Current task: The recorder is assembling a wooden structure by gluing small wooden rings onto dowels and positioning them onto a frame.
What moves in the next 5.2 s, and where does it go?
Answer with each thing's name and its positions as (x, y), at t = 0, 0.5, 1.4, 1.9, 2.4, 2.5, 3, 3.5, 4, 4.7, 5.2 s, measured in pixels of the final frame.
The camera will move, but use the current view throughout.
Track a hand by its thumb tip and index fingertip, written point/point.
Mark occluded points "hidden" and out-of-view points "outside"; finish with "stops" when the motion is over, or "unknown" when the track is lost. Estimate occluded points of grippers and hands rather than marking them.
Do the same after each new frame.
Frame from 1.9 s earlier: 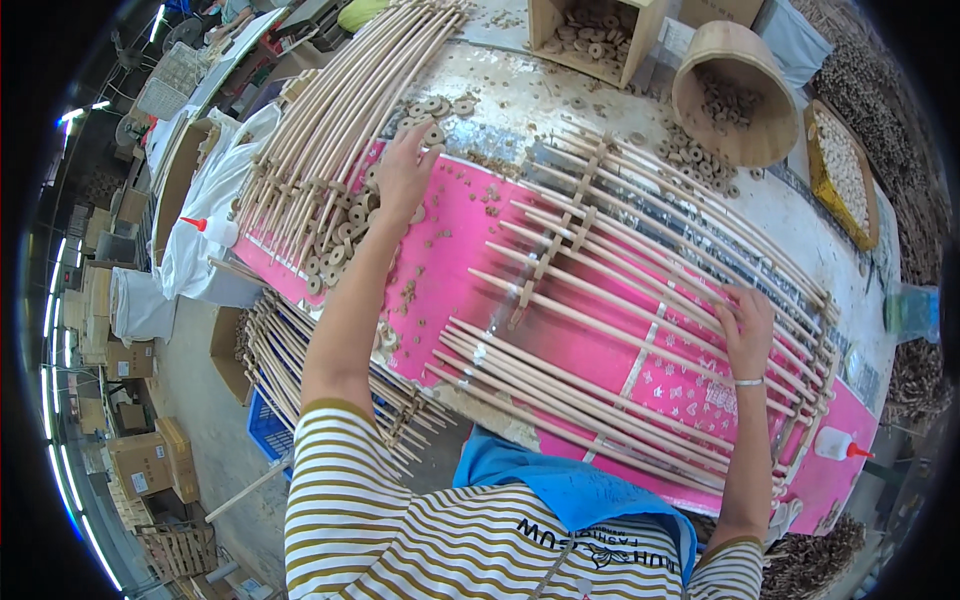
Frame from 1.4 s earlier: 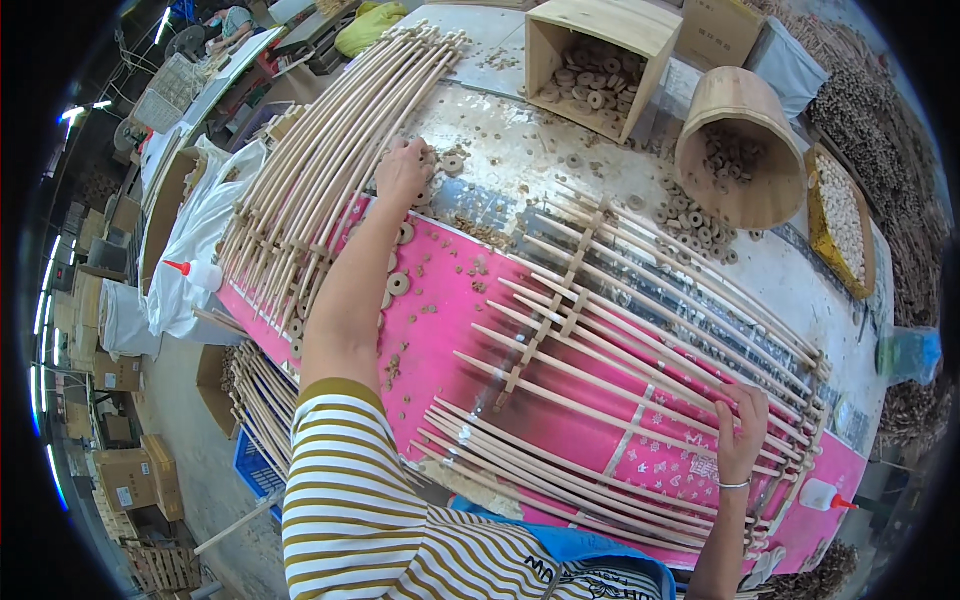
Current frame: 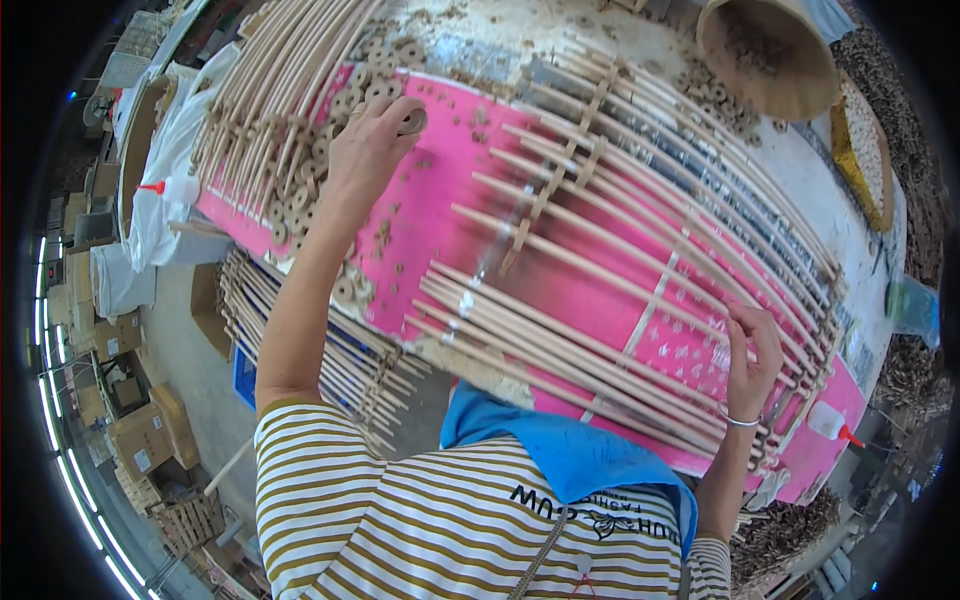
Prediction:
wooden dowel with ball end: (594, 342) (607, 355) (652, 304) (625, 312) (581, 305) (578, 304) (574, 299) (544, 271) (578, 272) (574, 268) (545, 310)
small wooden ring: (413, 120) (411, 163) (408, 165) (392, 205) (369, 220) (365, 219) (360, 231) (352, 207) (362, 221) (362, 243) (348, 249)
left hand: (418, 137)/(422, 107) (410, 166)/(402, 143) (411, 181)/(405, 163) (388, 211)/(400, 187) (355, 230)/(374, 203) (354, 230)/(370, 203) (348, 242)/(362, 216) (342, 221)/(358, 192) (347, 240)/(364, 210) (344, 259)/(363, 228) (325, 258)/(355, 235)
right hand: (732, 324)/(732, 311) (662, 369)/(667, 358) (675, 334)/(676, 323) (682, 332)/(682, 319) (659, 317)/(658, 303) (658, 316)/(659, 303) (650, 308)/(652, 299) (657, 295)/(655, 286) (671, 307)/(671, 294) (665, 303)/(667, 288) (661, 333)/(662, 329)

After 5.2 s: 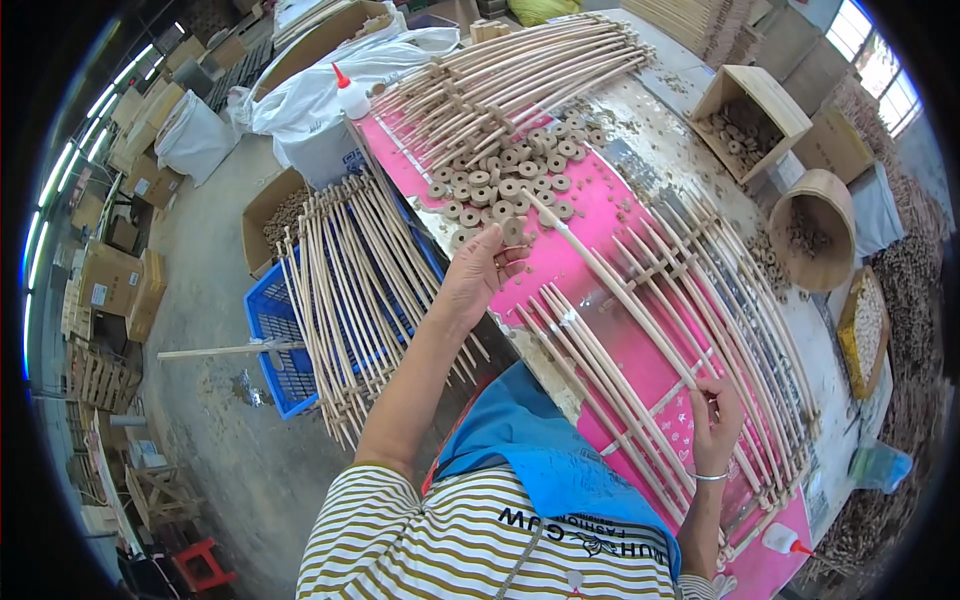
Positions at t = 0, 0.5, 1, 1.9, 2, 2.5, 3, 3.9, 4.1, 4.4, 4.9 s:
wooden dowel with ball end: (651, 325) (652, 350) (662, 366) (712, 409) (714, 412) (715, 416) (700, 396) (704, 418) (706, 420) (705, 416) (712, 428)
small wooden ring: (511, 231) (525, 233) (550, 258) (608, 275) (613, 280) (626, 284) (601, 295) (585, 286) (602, 290) (627, 309) (623, 306)
left hand: (494, 225)/(519, 227) (513, 226)/(532, 226) (548, 248)/(560, 250) (523, 246)/(531, 251) (515, 242)/(522, 248) (547, 256)/(557, 230) (578, 301)/(603, 272) (572, 294)/(593, 274) (596, 309)/(622, 282) (638, 350)/(666, 332) (635, 349)/(658, 330)
right hand: (696, 390)/(698, 388) (694, 413)/(697, 408) (686, 412)/(691, 406) (686, 408)/(690, 404) (688, 410)/(692, 406) (688, 408)/(690, 407) (689, 421)/(693, 417) (668, 403)/(669, 402) (666, 396)/(666, 397) (667, 398)/(681, 393) (672, 420)/(683, 414)

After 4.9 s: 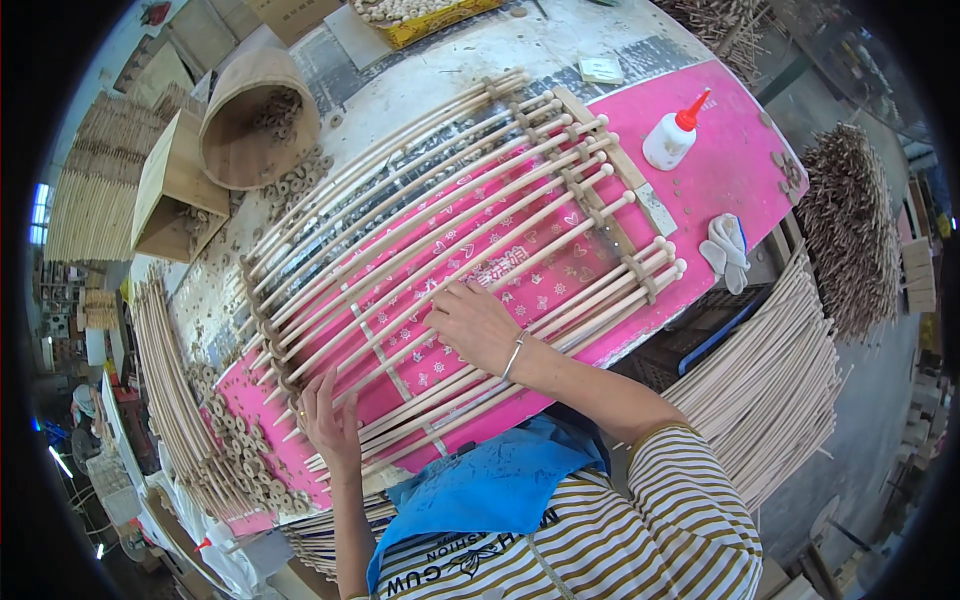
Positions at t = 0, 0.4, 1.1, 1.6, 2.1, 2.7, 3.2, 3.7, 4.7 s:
wooden dowel with ball end: (447, 297) (426, 283) (401, 210) (379, 211) (395, 211) stops
small wooden ring: (302, 424) (257, 415) hidden hidden hidden hidden hidden hidden hidden
wooden dowel with ball end: (502, 345) (502, 345) (502, 345) (502, 345) (476, 341) (477, 334) (465, 318) (463, 321) (457, 308)
small wooden ring: hidden hidden hidden hidden (267, 438) (265, 438) (270, 458) (279, 454) (295, 426)
left hand: (351, 395)/(331, 371) (273, 433)/(255, 417) (311, 429)/(295, 413) (297, 444)/(281, 433) (287, 472)/(271, 463) (277, 436)/(258, 431) (271, 459)/(270, 447) (275, 456)/(281, 440) (289, 431)/(292, 417)
right hand: (442, 337)/(434, 325) (415, 287)/(413, 279) (408, 206)/(403, 201) (413, 196)/(400, 188) (483, 361)/(475, 350) (486, 363)/(484, 354) (481, 351)/(480, 346) (475, 350)/(473, 346) (431, 329)/(437, 320)

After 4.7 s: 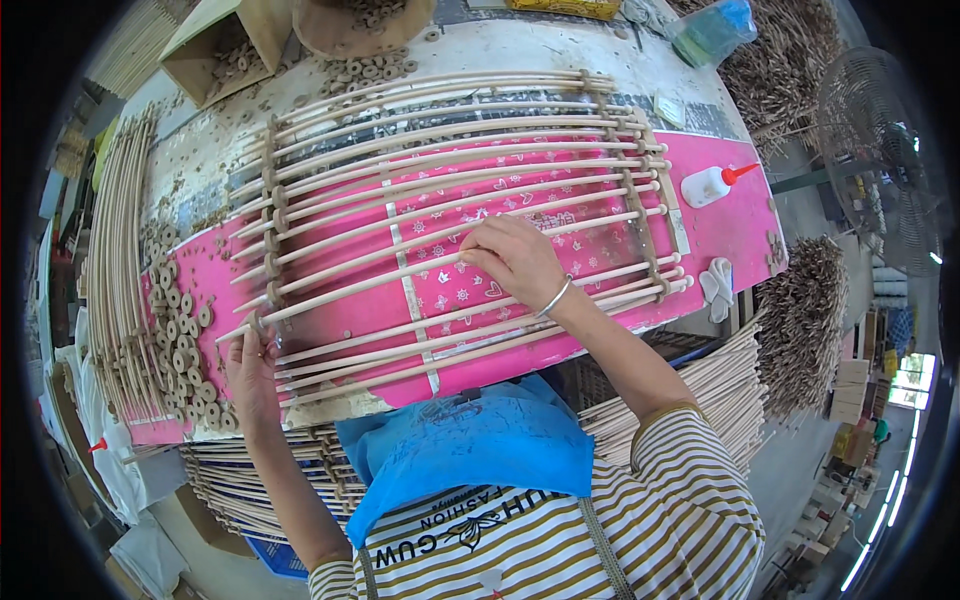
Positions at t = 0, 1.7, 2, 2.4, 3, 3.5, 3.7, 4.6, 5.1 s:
wooden dowel with ball end: (446, 261) (460, 261) (451, 257) (435, 244) (430, 229) (466, 252) (454, 261) (471, 259) (473, 257)
small wooden ring: (257, 324) (277, 319) (272, 321) (269, 321) (267, 321) (287, 323) stops
left hand: (245, 329)/(251, 316) (279, 339)/(266, 311) (273, 338)/(260, 313) (267, 338)/(254, 313) (267, 334)/(252, 310) (367, 267)/(374, 233) (416, 255)/(424, 225) (423, 245)/(434, 229) (424, 243)/(431, 230)
right hand: (464, 257)/(470, 251) (453, 266)/(460, 255) (443, 266)/(450, 256) (425, 267)/(430, 253) (419, 258)/(420, 256) (500, 252)/(499, 230) (611, 220)/(608, 204) (636, 200)/(634, 181) (630, 202)/(629, 184)

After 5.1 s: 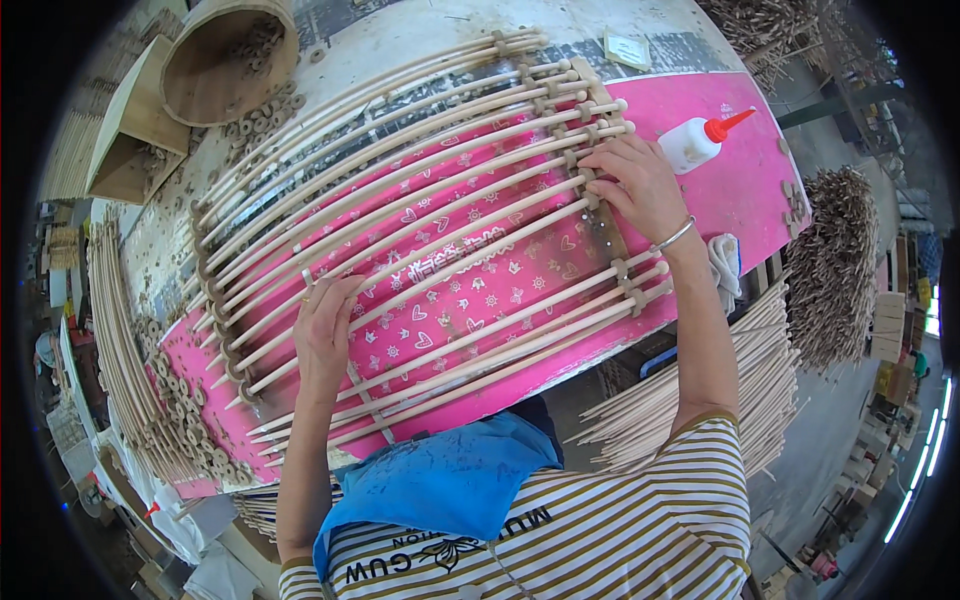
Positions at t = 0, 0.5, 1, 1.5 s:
wooden dowel with ball end: (420, 286) (420, 285) (427, 285) (454, 292)
right hand: (595, 184)/(589, 162) (592, 184)/(588, 164) (594, 183)/(590, 165) (640, 200)/(642, 182)

